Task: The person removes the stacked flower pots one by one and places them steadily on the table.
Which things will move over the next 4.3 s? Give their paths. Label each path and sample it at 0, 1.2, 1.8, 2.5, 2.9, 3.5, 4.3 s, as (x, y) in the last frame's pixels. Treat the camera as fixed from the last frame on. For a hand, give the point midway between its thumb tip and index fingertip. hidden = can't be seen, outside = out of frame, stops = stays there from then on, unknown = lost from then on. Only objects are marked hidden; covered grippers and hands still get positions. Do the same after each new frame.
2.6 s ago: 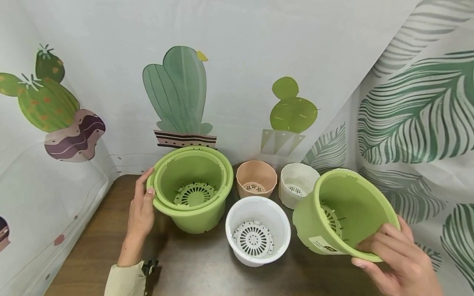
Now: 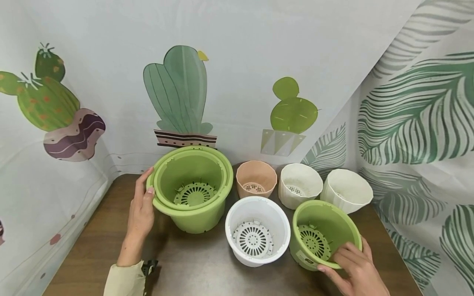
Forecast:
right hand: (328, 272) (324, 259) (319, 251) (307, 243) (297, 239) (281, 231) (255, 221)

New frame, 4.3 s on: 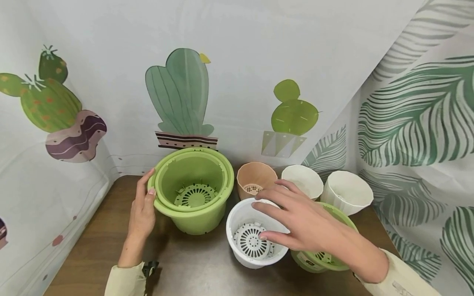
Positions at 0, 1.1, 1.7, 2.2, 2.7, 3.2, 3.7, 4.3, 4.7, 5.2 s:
right hand: (257, 222) (224, 206) (213, 204) (210, 208) (208, 209) (205, 210) (204, 209) (208, 211) (205, 208) (210, 212)

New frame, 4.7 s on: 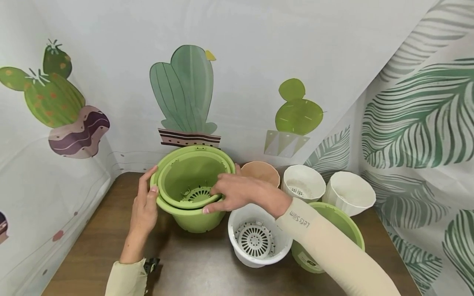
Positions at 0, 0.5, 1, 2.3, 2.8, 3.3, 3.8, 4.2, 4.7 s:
medium green flower pot: (195, 180) (195, 180) (197, 179) (194, 175) (194, 173) (196, 169) (198, 165) (199, 161) (202, 154)
right hand: (208, 206) (212, 210) (212, 208) (214, 202) (215, 197) (218, 192) (221, 187) (223, 185) (230, 179)

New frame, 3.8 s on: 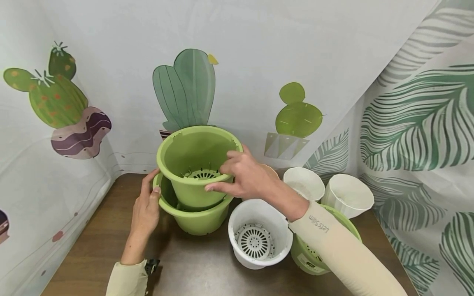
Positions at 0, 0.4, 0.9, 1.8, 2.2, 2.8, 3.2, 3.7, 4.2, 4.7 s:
medium green flower pot: (200, 166) (201, 162) (205, 155) (219, 149) (235, 150) (261, 155) (276, 160) (286, 167) (301, 169) (319, 178)
right hand: (223, 188) (224, 186) (231, 179) (253, 182) (265, 190) (287, 199) (302, 208) (311, 215) (326, 218) (345, 230)

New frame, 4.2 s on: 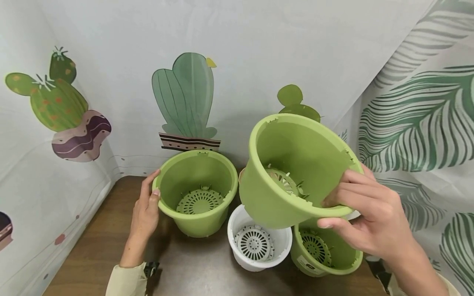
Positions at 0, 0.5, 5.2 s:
medium green flower pot: (298, 170) (316, 179) hidden
right hand: (323, 218) (342, 230) unknown

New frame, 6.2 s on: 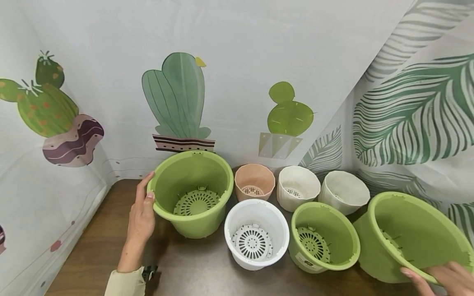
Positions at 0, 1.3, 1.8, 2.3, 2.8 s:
medium green flower pot: (411, 238) (399, 240) stops
right hand: (413, 274) (405, 283) (403, 281) (401, 274) unknown

